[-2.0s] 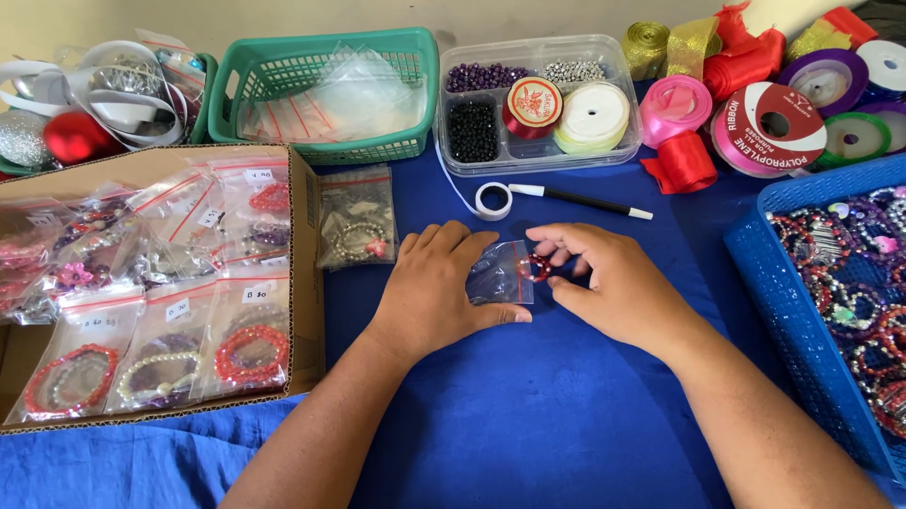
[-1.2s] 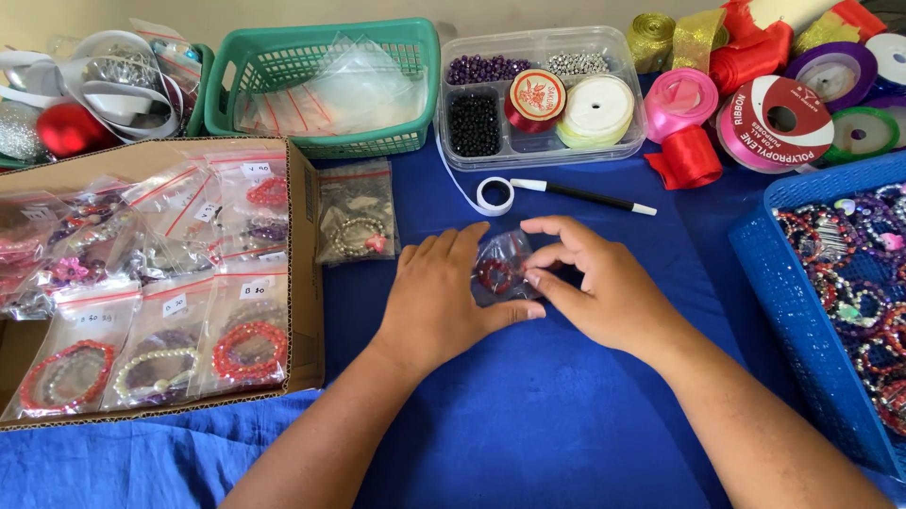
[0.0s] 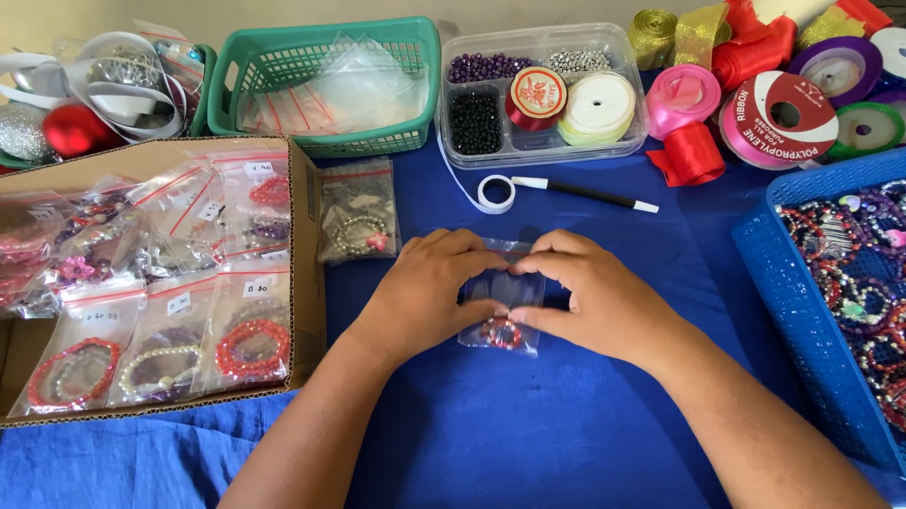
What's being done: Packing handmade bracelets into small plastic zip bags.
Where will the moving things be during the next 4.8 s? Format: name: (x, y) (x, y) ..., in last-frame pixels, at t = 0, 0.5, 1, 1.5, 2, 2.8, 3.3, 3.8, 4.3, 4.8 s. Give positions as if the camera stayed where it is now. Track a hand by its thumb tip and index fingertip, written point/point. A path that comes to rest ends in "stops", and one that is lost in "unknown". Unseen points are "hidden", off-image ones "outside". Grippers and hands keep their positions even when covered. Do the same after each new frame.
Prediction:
small red and silver bead bracelet: (501, 334) (519, 329) (520, 335) (520, 335) (517, 332) (517, 332) (527, 326) (515, 305) (480, 272) hidden
small clear zip bag: (503, 297) (516, 295) (516, 299) (515, 299) (510, 297) (513, 295) (519, 292) (511, 267) (489, 237) (408, 211)
left hand: (499, 312)/(505, 268) (507, 306)/(499, 258) (499, 329)/(491, 257) (496, 329)/(488, 256) (494, 326)/(487, 255) (495, 325)/(476, 252) (503, 323)/(475, 252) (497, 273)/(468, 279) (461, 245)/(452, 229) (367, 218)/(340, 178)
right hand: (517, 318)/(516, 275) (523, 295)/(521, 262) (522, 318)/(511, 253) (514, 298)/(501, 255) (508, 294)/(497, 260) (555, 269)/(553, 257) (534, 281)/(544, 244) (534, 263)/(534, 224) (540, 250)/(544, 215) (538, 259)/(541, 222)

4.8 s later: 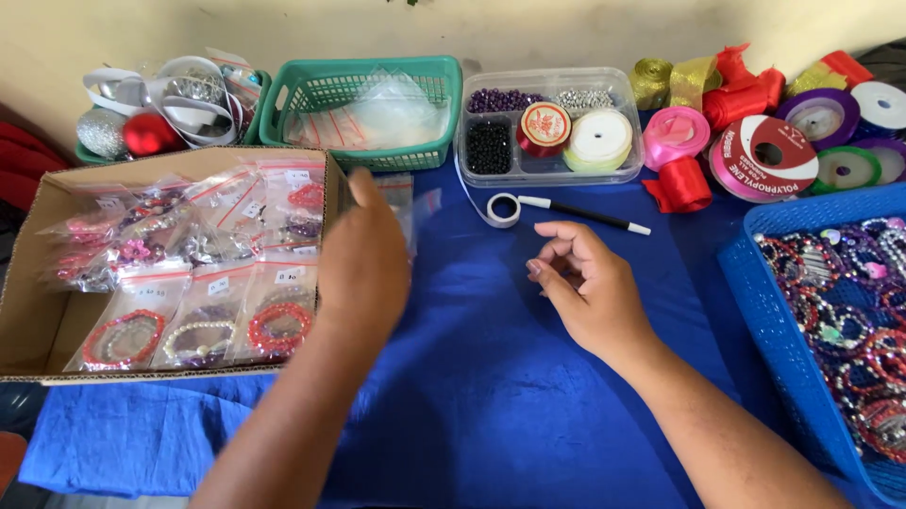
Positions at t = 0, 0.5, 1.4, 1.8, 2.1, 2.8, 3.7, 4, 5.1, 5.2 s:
small clear zip bag: (413, 215) (411, 210) (391, 207) (391, 207) (373, 215) stops
left hand: (377, 220)/(354, 183) (377, 188)/(360, 174) (387, 232)/(386, 229) (387, 228)/(386, 235) (448, 265)/(435, 219) (525, 297)/(524, 264) (531, 295)/(532, 265) (532, 296)/(532, 266) (497, 242)/(514, 239) (498, 243)/(506, 239)
right hand: (533, 267)/(538, 232) (534, 270)/(539, 235) (528, 278)/(533, 244) (528, 278)/(531, 244) (526, 279)/(531, 245) (551, 281)/(559, 268) (839, 317)/(828, 307) (831, 347)/(840, 336) (537, 245)/(534, 234) (527, 254)/(523, 242)

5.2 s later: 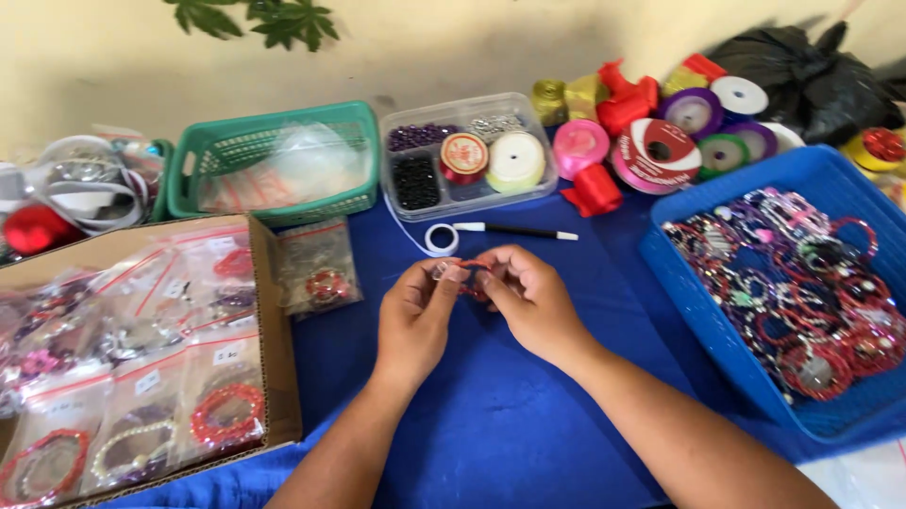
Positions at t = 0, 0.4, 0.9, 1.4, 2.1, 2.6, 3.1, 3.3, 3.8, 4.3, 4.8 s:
red bead bracelet with clear charm: (471, 277) (476, 285) (470, 298) (474, 277) (469, 298) stops
small clear zip bag: hidden hidden hidden hidden hidden hidden hidden hidden hidden (270, 185) (408, 264)
left hand: (453, 271)/(460, 266) (461, 278)/(466, 271) (473, 287)/(468, 270) (461, 283)/(461, 265) (452, 288)/(445, 271) (442, 277)/(430, 257) (247, 178)/(245, 178) (289, 183)/(253, 186) (293, 178)/(265, 177) (323, 175)/(324, 176) (429, 294)/(422, 286)
right hand: (483, 277)/(477, 266) (491, 277)/(486, 272) (488, 295)/(482, 289) (503, 268)/(491, 257) (486, 290)/(485, 276) (487, 300)/(484, 286) (489, 302)/(488, 288) (489, 300)/(488, 288) (488, 299)/(486, 285) (488, 298)/(486, 286) (488, 290)/(488, 276)

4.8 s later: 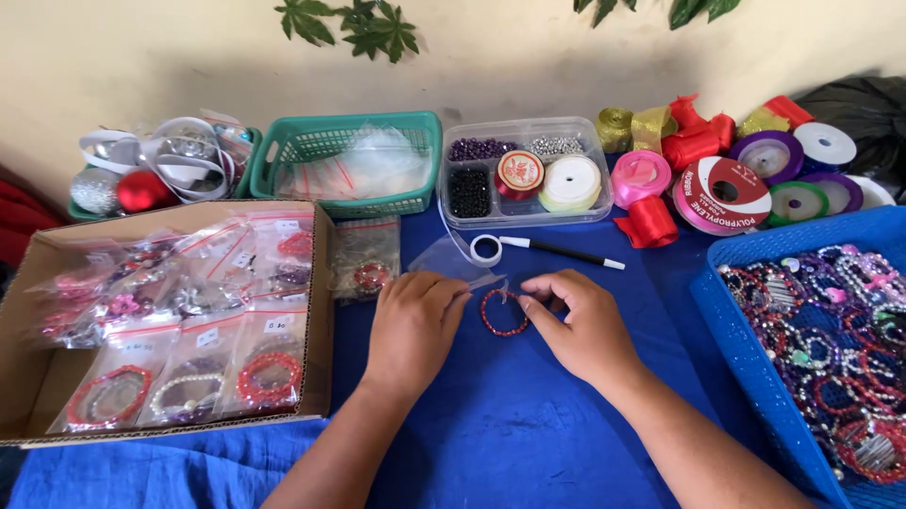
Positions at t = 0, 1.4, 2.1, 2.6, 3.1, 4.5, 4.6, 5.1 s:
red bead bracelet with clear charm: (504, 312) (503, 309) (503, 309) (510, 304) (503, 314) (517, 332) stops
small clear zip bag: (450, 266) (483, 339) (478, 334) (465, 312) (475, 315) (463, 355) (463, 356) (471, 354)
left hand: (466, 297)/(460, 289) (503, 401)/(501, 295) (496, 369)/(489, 303) (485, 340)/(466, 279) (494, 351)/(473, 270) (480, 318)/(476, 295) (481, 319)/(476, 292) (485, 321)/(484, 306)
right hand: (524, 302)/(526, 288) (509, 346)/(486, 337) (500, 357)/(487, 311) (516, 331)/(522, 290) (513, 338)/(506, 295) (506, 334)/(500, 301) (511, 327)/(504, 298) (512, 326)/(515, 308)

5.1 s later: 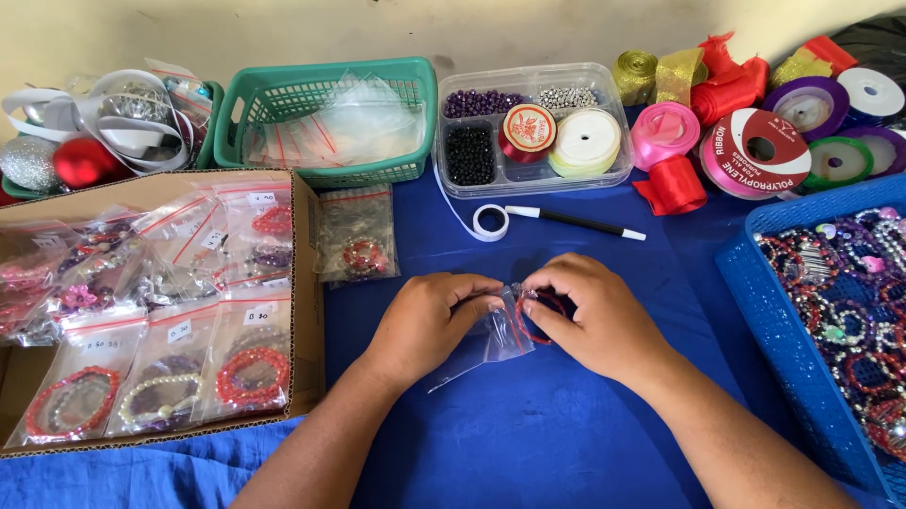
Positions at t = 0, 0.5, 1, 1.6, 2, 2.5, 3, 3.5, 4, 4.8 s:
red bead bracelet with clear charm: (539, 317) (537, 295) (520, 300) (511, 300) (517, 302) (505, 312) (498, 321) (498, 340) (518, 348) (528, 354)
small clear zip bag: (483, 341) (496, 343) (493, 337) (495, 335) (495, 339) (496, 339) (494, 348) (502, 346) (514, 319) (524, 328)
left hand: (497, 305)/(495, 287) (508, 304)/(502, 278) (500, 297)/(496, 265) (499, 296)/(495, 268) (502, 297)/(498, 278) (505, 301)/(504, 279) (505, 304)/(503, 273) (515, 318)/(519, 273) (493, 298)/(497, 276) (506, 327)/(508, 294)
right hand: (526, 309)/(529, 289) (539, 281)/(540, 275) (537, 290)/(532, 283) (536, 297)/(529, 273) (539, 294)/(536, 274) (532, 297)/(528, 284) (526, 301)/(518, 282) (519, 312)/(508, 293) (533, 292)/(530, 257) (522, 325)/(516, 292)

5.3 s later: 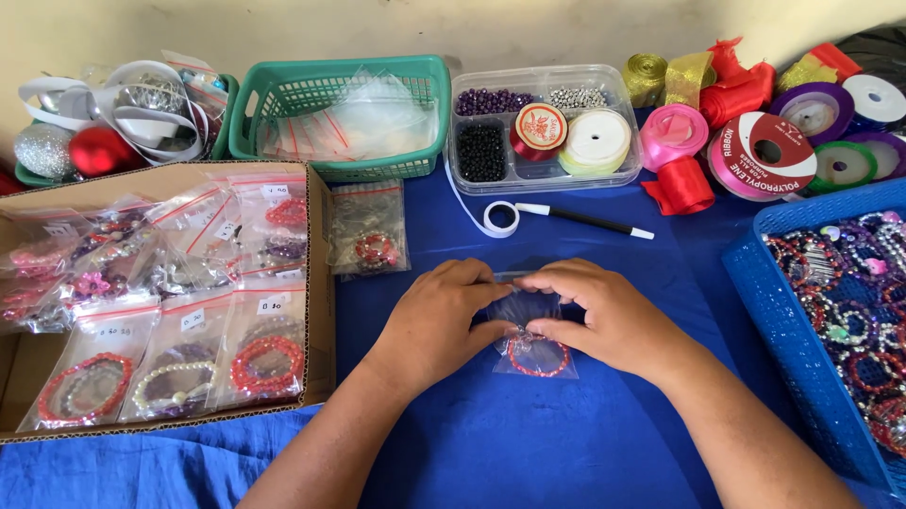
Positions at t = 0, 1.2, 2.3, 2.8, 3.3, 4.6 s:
red bead bracelet with clear charm: (538, 352) (531, 355) (522, 340) (502, 311) (401, 251) hidden
small clear zip bag: (534, 325) (527, 326) (520, 313) (499, 283) (395, 228) (382, 213)
left hand: (509, 333)/(509, 288) (506, 337)/(496, 288) (505, 308)/(479, 321) (479, 278)/(465, 284) (351, 208)/(339, 204) (408, 254)/(404, 239)
right hand: (533, 329)/(521, 282) (524, 318)/(507, 286) (541, 316)/(551, 275) (542, 315)/(547, 259) stops

